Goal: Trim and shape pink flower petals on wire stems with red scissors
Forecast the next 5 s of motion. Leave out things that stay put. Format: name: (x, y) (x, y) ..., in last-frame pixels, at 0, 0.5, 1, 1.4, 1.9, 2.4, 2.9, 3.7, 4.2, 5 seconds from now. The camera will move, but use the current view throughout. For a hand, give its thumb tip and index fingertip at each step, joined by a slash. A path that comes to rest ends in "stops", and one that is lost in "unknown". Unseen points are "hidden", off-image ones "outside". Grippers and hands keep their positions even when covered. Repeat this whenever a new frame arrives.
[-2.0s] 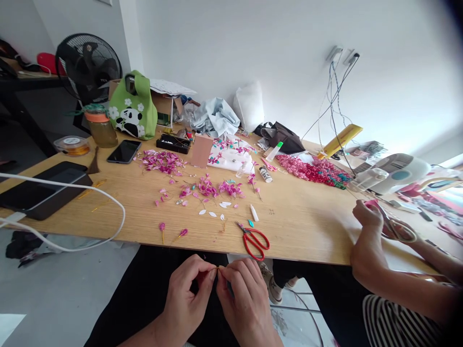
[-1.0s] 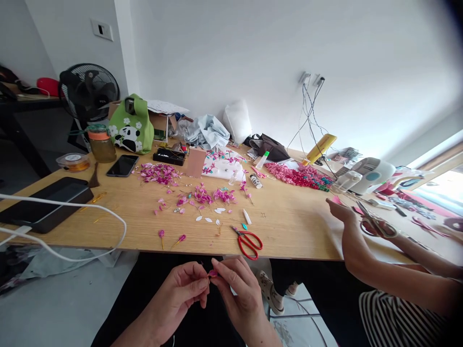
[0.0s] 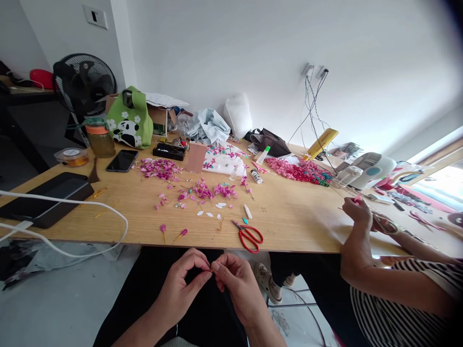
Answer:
large pink petal on gold wire stem: (213, 271) (213, 275) (213, 275) (212, 278) (212, 279) (211, 272) (205, 254) (203, 235) (208, 241) (204, 234)
small pink petal on gold wire stem: (218, 218) (218, 218) (218, 218) (218, 218) (218, 218) (218, 218) (218, 218) (209, 239) (212, 244) (211, 235)
left hand: (211, 271)/(209, 276) (212, 274)/(210, 279) (213, 276)/(210, 285) (210, 278)/(211, 287) (210, 279)/(210, 291) (207, 274)/(208, 282) (203, 256)/(201, 263) (202, 238)/(201, 243) (206, 247)/(208, 250) (204, 240)/(205, 244)
right hand: (212, 262)/(216, 273) (212, 263)/(215, 276) (213, 262)/(215, 278) (213, 263)/(215, 279) (210, 271)/(214, 282) (213, 260)/(215, 276) (222, 235)/(222, 246) (212, 233)/(212, 242) (216, 237)/(214, 247) (213, 234)/(210, 234)

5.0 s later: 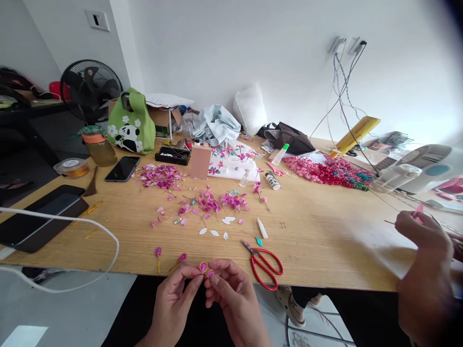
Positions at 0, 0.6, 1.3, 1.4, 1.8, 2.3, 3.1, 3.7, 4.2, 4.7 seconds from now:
large pink petal on gold wire stem: (203, 267) (200, 261) (202, 263) (204, 265) (204, 276) (205, 280) hidden hidden hidden hidden
small pink petal on gold wire stem: (210, 274) (211, 269) (216, 257) (217, 255) (219, 249) stops
left hand: (202, 277)/(203, 282) (200, 270)/(201, 272) (200, 267)/(200, 278) (202, 268)/(201, 280) (204, 275)/(198, 291) (204, 286)/(206, 278) (200, 287)/(208, 295) (202, 287)/(210, 297) (206, 293)/(211, 304) (203, 294)/(210, 308)
right hand: (212, 274)/(209, 269) (213, 270)/(213, 267) (226, 262)/(217, 252) (221, 268)/(210, 257) (212, 280)/(199, 274) (214, 280)/(205, 286) (214, 280)/(207, 289) (216, 280)/(209, 289) (218, 286)/(210, 297) (220, 290)/(213, 301)

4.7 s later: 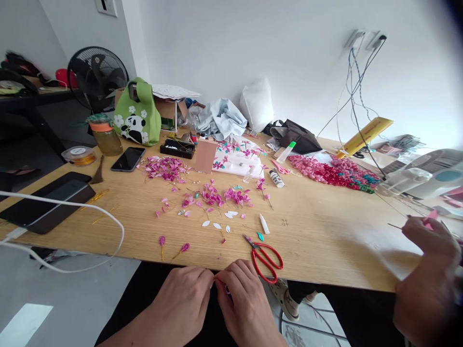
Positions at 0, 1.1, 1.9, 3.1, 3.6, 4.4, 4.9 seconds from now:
left hand: (205, 282)/(211, 295) (204, 276)/(212, 287) (203, 281)/(212, 294) (210, 297)/(214, 320) (221, 281)/(220, 298) (216, 273)/(214, 285) (219, 285)/(219, 289)
right hand: (222, 278)/(215, 289) (222, 279)/(213, 285) (223, 279)/(219, 294) (223, 290)/(219, 308) (228, 277)/(219, 287) (226, 272)/(220, 266) (220, 270)/(223, 284)

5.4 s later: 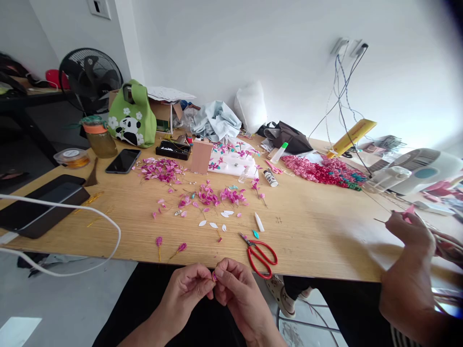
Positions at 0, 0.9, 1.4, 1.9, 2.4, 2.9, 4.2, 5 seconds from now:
large pink petal on gold wire stem: (214, 277) (203, 263) (207, 245) (205, 244) (208, 250) (208, 252) (214, 259) (208, 285)
small pink petal on gold wire stem: (219, 239) (218, 246) (218, 250) (211, 253) (211, 259) (211, 261) (214, 265) (215, 270)
left hand: (216, 278)/(212, 296) (203, 268)/(205, 270) (207, 255)/(210, 252) (206, 252)/(206, 254) (209, 258)/(210, 262) (211, 258)/(210, 264) (214, 264)/(215, 265) (214, 278)/(211, 280)
right hand: (216, 268)/(218, 282) (226, 242)/(216, 245) (220, 250)/(219, 253) (216, 252)/(212, 250) (213, 260)/(210, 264) (216, 262)/(214, 271) (223, 268)/(215, 269) (229, 281)/(224, 278)

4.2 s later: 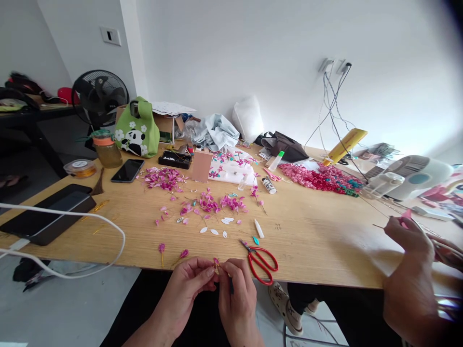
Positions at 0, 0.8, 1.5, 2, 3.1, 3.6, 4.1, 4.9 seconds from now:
large pink petal on gold wire stem: (216, 263) (211, 287) (203, 305) (197, 312) hidden hidden hidden (143, 224)
small pink petal on gold wire stem: (216, 269) (216, 273) (212, 292) (209, 300) hidden hidden (148, 224) (152, 224)
left hand: (216, 268)/(217, 269) (216, 280)/(213, 283) (214, 296)/(206, 303) (205, 305)/(203, 308) (142, 231)/(147, 231) (143, 227)/(147, 227) (144, 226)/(146, 225) (136, 226)/(137, 219)
right hand: (224, 272)/(217, 273) (230, 283)/(226, 280) (219, 282)/(217, 301) (232, 287)/(231, 306) unknown

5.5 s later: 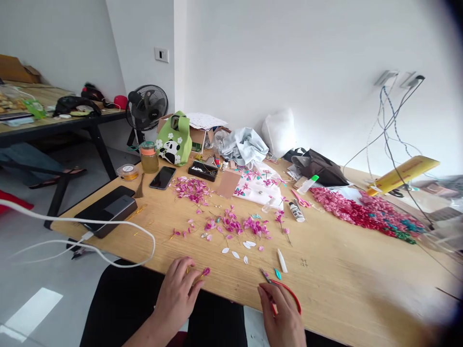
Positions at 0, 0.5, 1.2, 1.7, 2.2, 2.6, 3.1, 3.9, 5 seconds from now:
magenta petal on gold wire stem: (206, 272) (208, 274) (217, 266) (222, 209) (212, 190) (210, 191) (210, 191) stops
left hand: (199, 279)/(203, 277) (203, 274)/(206, 281) (210, 267)/(210, 273) (220, 212)/(217, 216) (212, 194)/(209, 195) (208, 194)/(206, 196) (208, 194)/(206, 196) stops
right hand: (262, 291)/(259, 289) (277, 296)/(274, 288) (278, 296)/(275, 287) (283, 267)/(276, 262) (252, 245)/(245, 238) (220, 238)/(213, 223) (246, 216)/(238, 207) (235, 228)/(228, 218) (229, 223)/(223, 213)

